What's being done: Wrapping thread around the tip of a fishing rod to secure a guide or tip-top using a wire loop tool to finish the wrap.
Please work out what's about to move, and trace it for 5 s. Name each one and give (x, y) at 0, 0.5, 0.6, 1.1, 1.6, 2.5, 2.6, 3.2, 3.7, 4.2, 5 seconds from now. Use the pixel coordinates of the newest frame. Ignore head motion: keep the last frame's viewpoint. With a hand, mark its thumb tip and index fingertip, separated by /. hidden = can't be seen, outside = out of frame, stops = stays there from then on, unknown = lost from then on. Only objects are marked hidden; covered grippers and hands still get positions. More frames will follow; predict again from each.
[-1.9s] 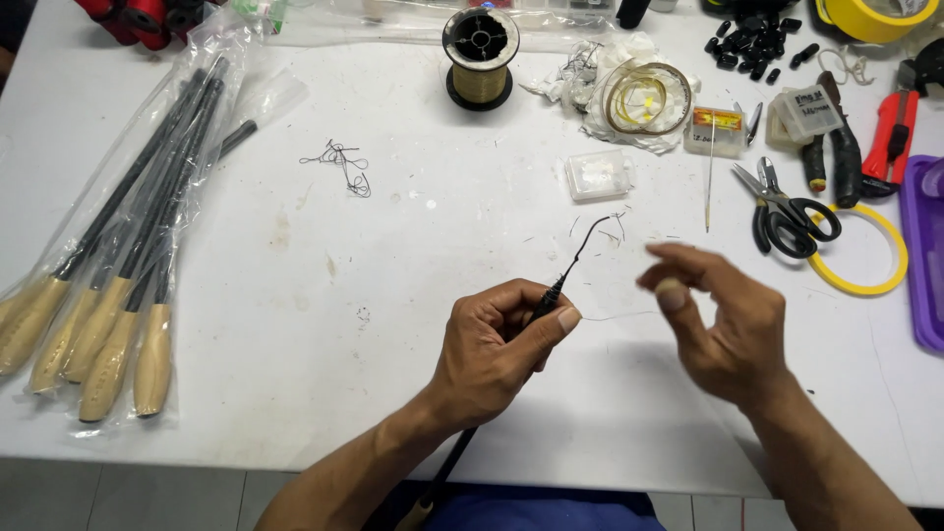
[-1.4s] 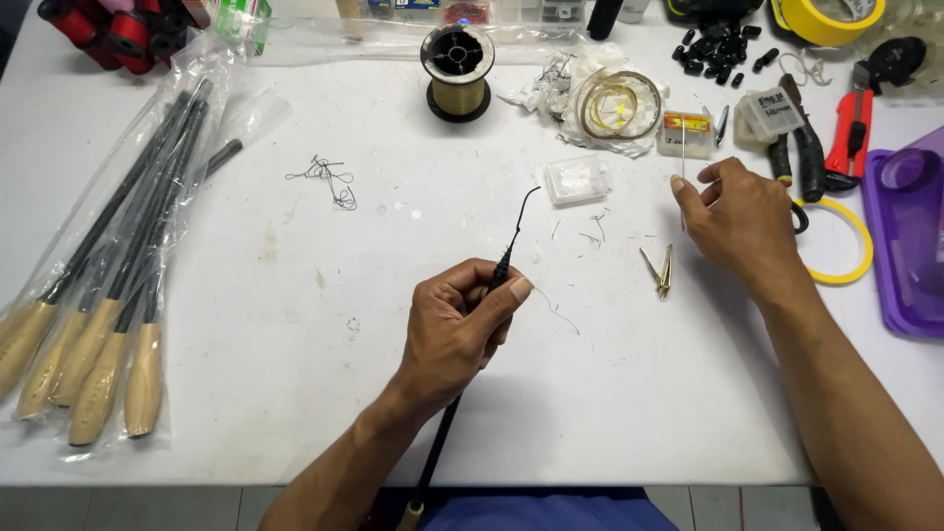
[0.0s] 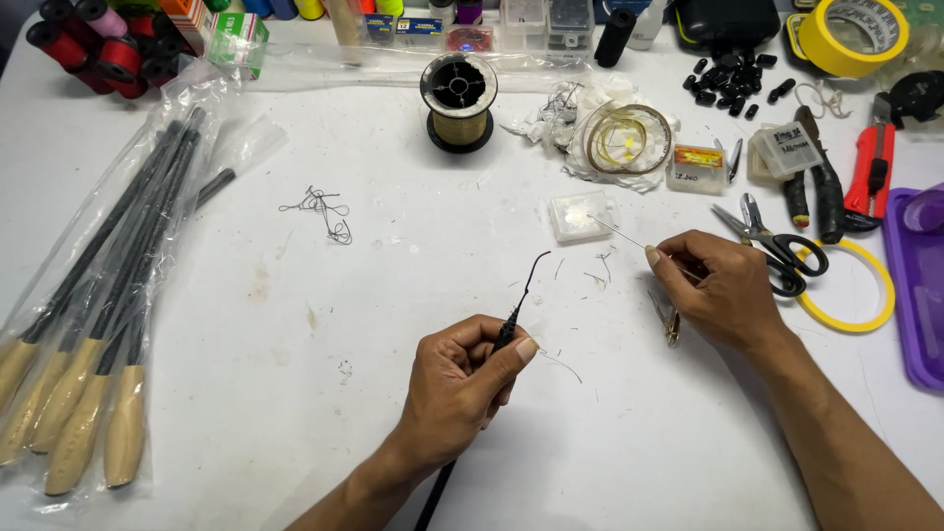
black fishing rod with wooden handle: (447, 469) (444, 478) (443, 478) (423, 507) (414, 522) (414, 525) (413, 525) (416, 523) (413, 524) stops
thin metal needle tool: (642, 246) (642, 245) (640, 246) (609, 331) (572, 381) (580, 374) (599, 350) (640, 244) (640, 243) (593, 378) (569, 382)
thin strand of wrapping thread: (561, 363) (561, 368) (560, 369) (554, 365) (555, 332) (556, 318) (558, 330) (538, 312) (544, 313) (534, 300) (546, 331)
right hand: (654, 255)/(661, 260) (654, 254)/(661, 257) (653, 255)/(661, 256) (658, 345)/(670, 349) (620, 389)/(630, 386) (624, 382)/(636, 379) (648, 361)/(659, 362) (657, 250)/(665, 256) (657, 248)/(664, 256) (642, 387)/(654, 385) (614, 389)/(624, 390)

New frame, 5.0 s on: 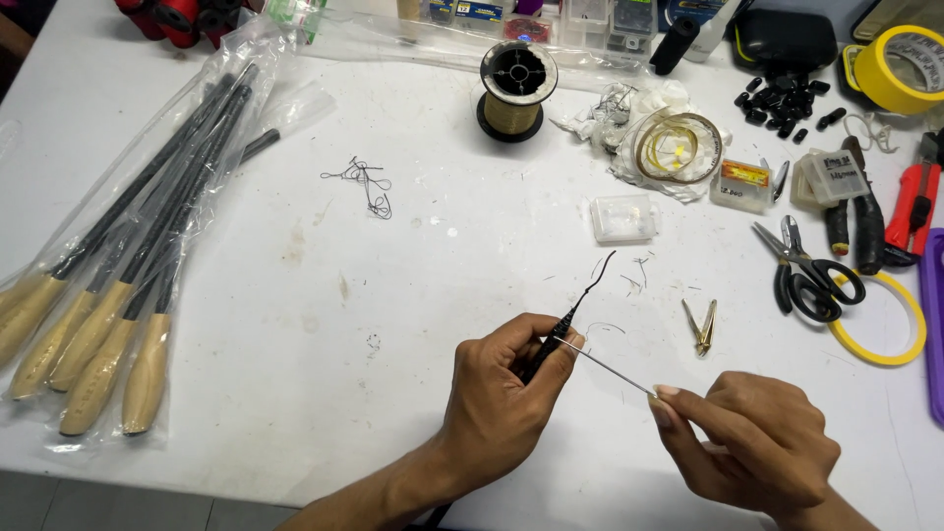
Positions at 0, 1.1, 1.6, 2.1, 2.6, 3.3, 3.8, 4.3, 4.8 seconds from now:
black fishing rod with wooden handle: (445, 507) (448, 508) (447, 506) (445, 508) (460, 505) (462, 483) stops
thin metal needle tool: (622, 376) (640, 375) (746, 218) (735, 219) (734, 229) stops
thin strand of wrapping thread: (599, 324) (605, 331) (604, 333) (605, 334) (613, 332) (621, 321) (581, 324) stops
left hand: (575, 341)/(573, 358) (578, 341)/(575, 359) (575, 339)/(571, 362) (576, 344)/(572, 365) (596, 356)/(590, 367) (568, 334)/(566, 352) (568, 335)/(563, 358) (574, 336)/(568, 356) (576, 339)/(570, 354)
right hand: (660, 390)/(673, 392) (682, 388)/(690, 386) (749, 231)/(756, 237) (725, 231)/(741, 252) (643, 379)/(623, 292) (684, 308)/(669, 307) (686, 320)/(711, 312) (680, 313)/(702, 325) (679, 308)/(701, 322)

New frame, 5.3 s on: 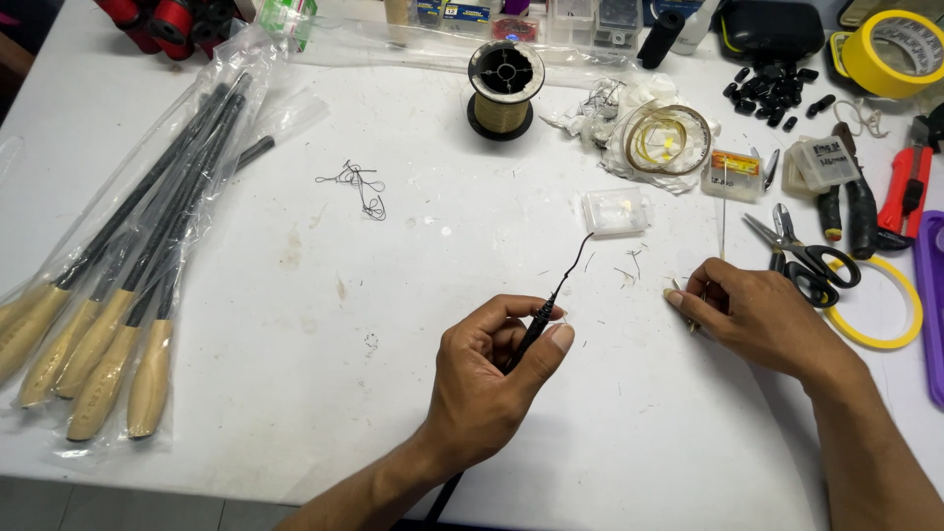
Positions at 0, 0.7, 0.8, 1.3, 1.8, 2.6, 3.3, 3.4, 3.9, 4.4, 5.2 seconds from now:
black fishing rod with wooden handle: (453, 478) (452, 479) (452, 479) (452, 479) (450, 480) (453, 480) (463, 477) (463, 477) (480, 469) (523, 463) (573, 434)
metal nail clippers: (689, 308) (689, 309) (689, 309) (688, 309) (688, 306) (692, 279) (701, 279) (701, 279) (715, 283) (752, 310) (759, 362)
thin strand of wrapping thread: (566, 312) (563, 312) (563, 322) (563, 312) hidden hidden hidden hidden hidden hidden (696, 336)
left hand: (566, 334)/(564, 326) (558, 330)/(555, 316) (548, 326)/(556, 316) (557, 330)/(556, 318) (560, 331)/(553, 315) (558, 330)/(551, 309) (573, 345)/(565, 332) (575, 345)/(569, 335) (586, 344)/(579, 351) (648, 350)/(640, 360) (691, 361)/(684, 362)
right hand: (672, 298)/(695, 309) (676, 299)/(699, 310) (678, 300)/(701, 309) (677, 299)/(700, 309) (681, 293)/(700, 307) (690, 275)/(699, 290) (691, 275)/(701, 288) (691, 277)/(702, 290) (694, 279)/(709, 294) (722, 312)/(733, 309) (719, 414)/(794, 376)

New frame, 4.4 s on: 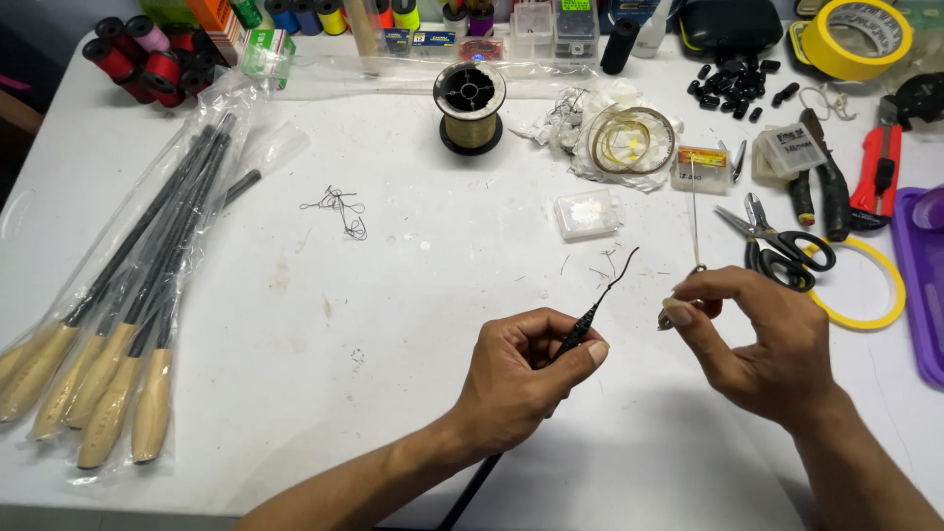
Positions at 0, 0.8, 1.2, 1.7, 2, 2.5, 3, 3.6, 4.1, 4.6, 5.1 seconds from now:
black fishing rod with wooden handle: (488, 463) (530, 432) (535, 432) (537, 431) (537, 431) (538, 432) (538, 433) (529, 437) (508, 444) (500, 437) (448, 410)
metal nail clippers: (680, 299) (684, 355) (677, 363) (675, 363) (672, 363) (670, 364) (669, 361) (694, 342) (686, 313) (682, 299) (682, 299)
thin strand of wrapping thread: hidden (639, 334) hidden hidden hidden hidden hidden hidden hidden (612, 268) (568, 296)
left hand: (602, 346)/(597, 356) (639, 354)/(634, 355) (642, 359)/(628, 363) (644, 365)/(623, 368) (644, 366)/(619, 369) (647, 368)/(619, 371) (648, 367)/(619, 369) (647, 359)/(640, 366) (635, 347)/(624, 359) (622, 329)/(612, 338) (519, 285)/(519, 276)
right hand: (675, 304)/(687, 301) (681, 404)/(737, 361) (671, 408)/(734, 372) (669, 406)/(729, 369) (668, 405)/(724, 370) (672, 398)/(731, 379) (666, 394)/(732, 379) (686, 380)/(755, 341) (675, 310)/(693, 310) (670, 330)/(606, 303) (621, 323)/(615, 337)

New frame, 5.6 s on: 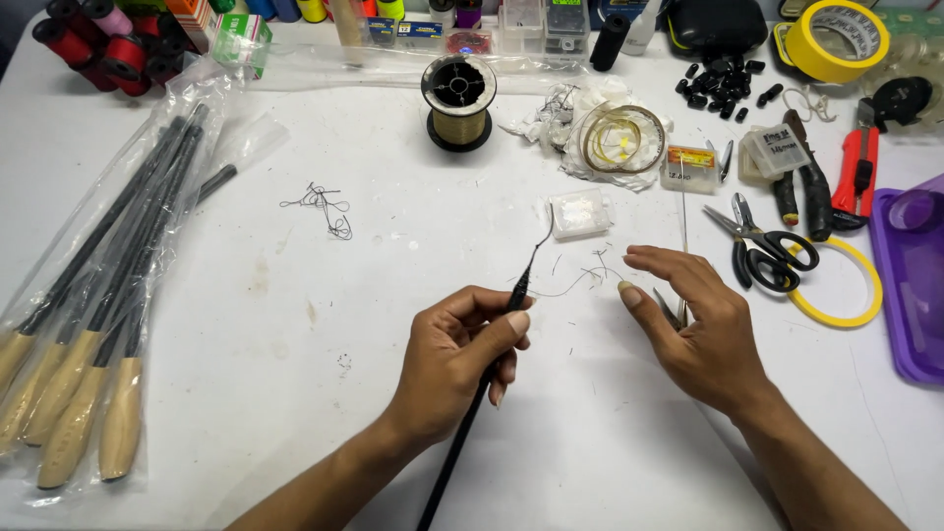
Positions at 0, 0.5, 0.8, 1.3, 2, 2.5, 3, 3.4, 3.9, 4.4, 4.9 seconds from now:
black fishing rod with wooden handle: (462, 435) (458, 472) (455, 476) (455, 476) (453, 476) (452, 474) (424, 443) (427, 430) (405, 392) (411, 360) (408, 352)
left hand: (522, 320)/(533, 314) (581, 374)/(593, 376) (589, 390)/(597, 393) (588, 398)/(599, 401) (583, 396)/(597, 399) (583, 396)/(594, 402) (522, 323)/(513, 330) (508, 311)/(490, 315) (456, 256)/(443, 268) (457, 209)/(442, 222) (441, 210)/(423, 225)
right hand: (627, 292)/(627, 260) (613, 359)/(590, 331) (607, 373)/(591, 366) (621, 368)/(597, 344) (619, 368)/(603, 359) (620, 371)/(590, 352) (614, 327)/(593, 312) (587, 341)/(579, 324) (574, 353)/(570, 338) stops

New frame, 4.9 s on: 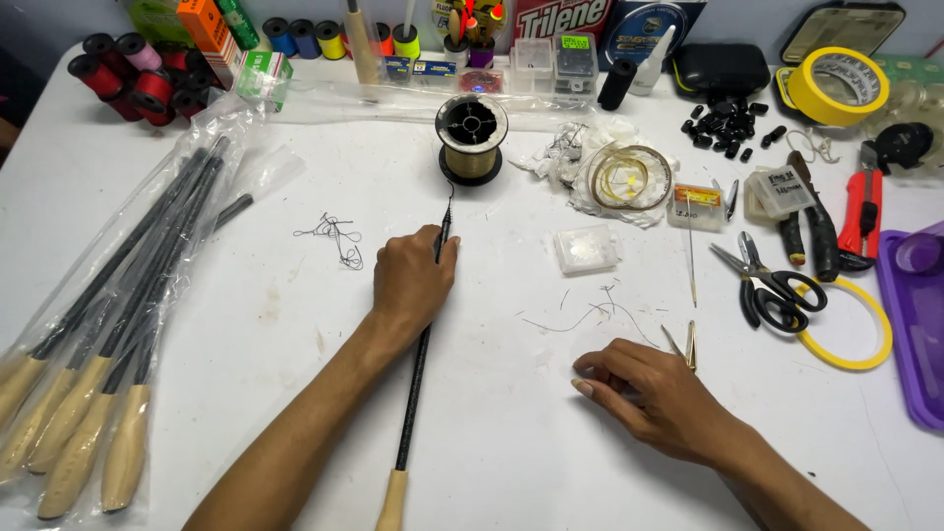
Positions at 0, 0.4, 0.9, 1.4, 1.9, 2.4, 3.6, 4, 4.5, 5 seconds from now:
left hand: (452, 242)/(434, 256) (453, 246)/(433, 260) (454, 249)/(432, 257) (461, 233)/(429, 247) (443, 217)/(430, 218) (438, 216)/(428, 217) (429, 203)/(424, 211) (430, 205)/(428, 213) (427, 209)/(427, 216) (432, 213)/(429, 218)
right hand: (582, 388)/(576, 372) (582, 385)/(577, 373) (583, 385)/(577, 371) (584, 384)/(578, 371) (584, 385)/(579, 369) (586, 385)/(580, 369) (586, 387)/(583, 373) (615, 376)/(611, 354) outside (860, 259)/(865, 257)

